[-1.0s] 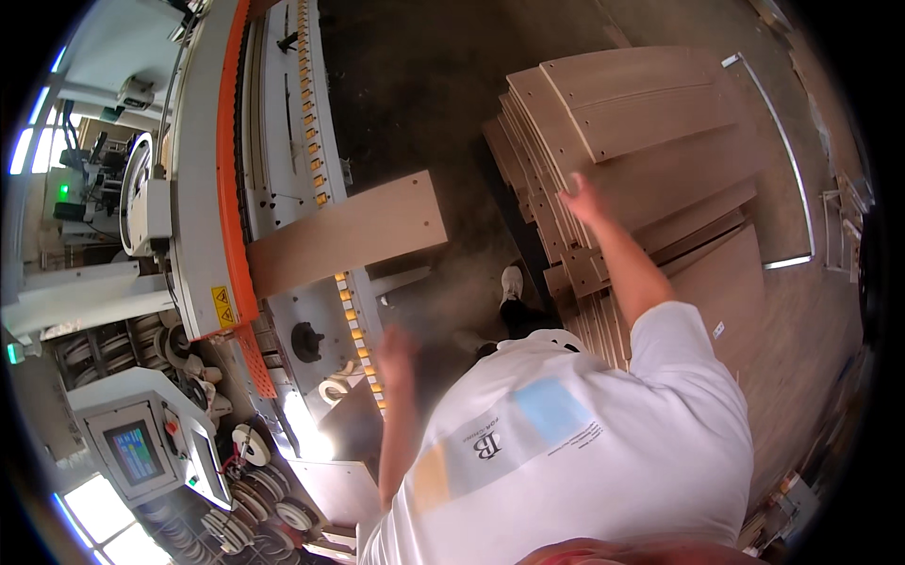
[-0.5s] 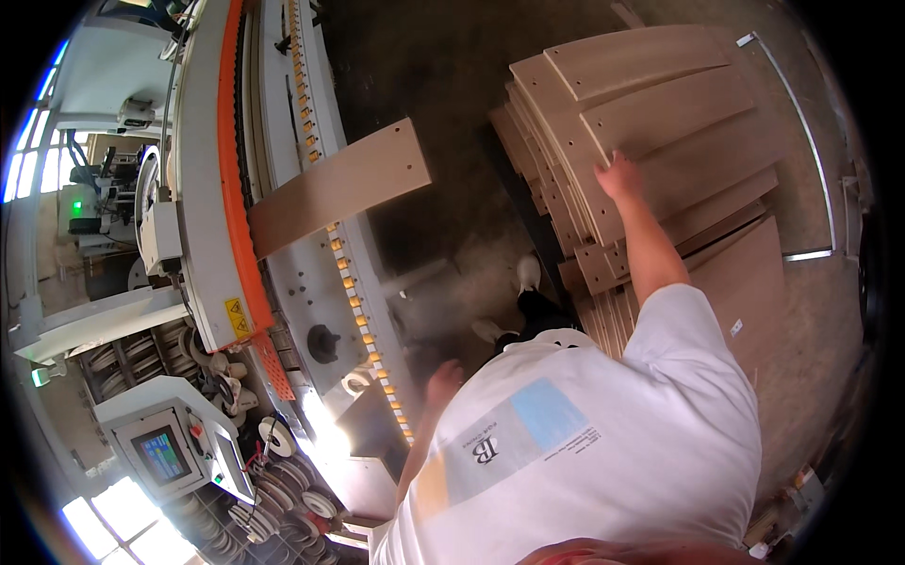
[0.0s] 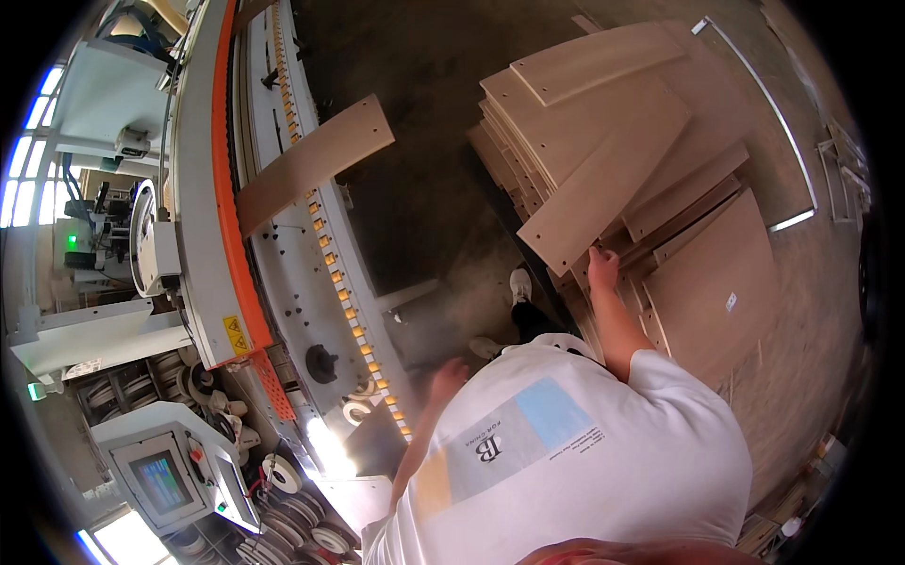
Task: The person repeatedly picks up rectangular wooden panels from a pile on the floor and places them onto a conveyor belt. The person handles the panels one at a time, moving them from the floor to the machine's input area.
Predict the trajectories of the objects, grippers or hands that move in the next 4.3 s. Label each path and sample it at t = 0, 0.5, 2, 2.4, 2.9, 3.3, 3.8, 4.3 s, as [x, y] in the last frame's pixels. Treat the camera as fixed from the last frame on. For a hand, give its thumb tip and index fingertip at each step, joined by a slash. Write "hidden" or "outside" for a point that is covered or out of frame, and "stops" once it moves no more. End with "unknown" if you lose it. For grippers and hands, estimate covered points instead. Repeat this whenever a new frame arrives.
narrow brown wooden panel: [611, 172] [548, 247] [344, 430] [328, 428] [302, 366] [338, 106] stops
narrow brown wooden panel: [598, 61] [598, 61] [598, 61] [598, 61] [598, 61] [598, 61] [603, 61] [614, 108]
left hand: [464, 367]/[461, 357] [465, 348]/[468, 338] [357, 394]/[341, 397] [361, 386]/[343, 394] [338, 344]/[319, 350] [385, 337]/[394, 340] [467, 388]/[466, 387] [465, 357]/[464, 354]
right hand: [589, 245]/[596, 247] [519, 295]/[504, 300] [541, 331]/[542, 331] [526, 328]/[536, 329] [499, 275]/[510, 282] [501, 192]/[510, 195] [535, 116]/[545, 91] [577, 193]/[588, 163]

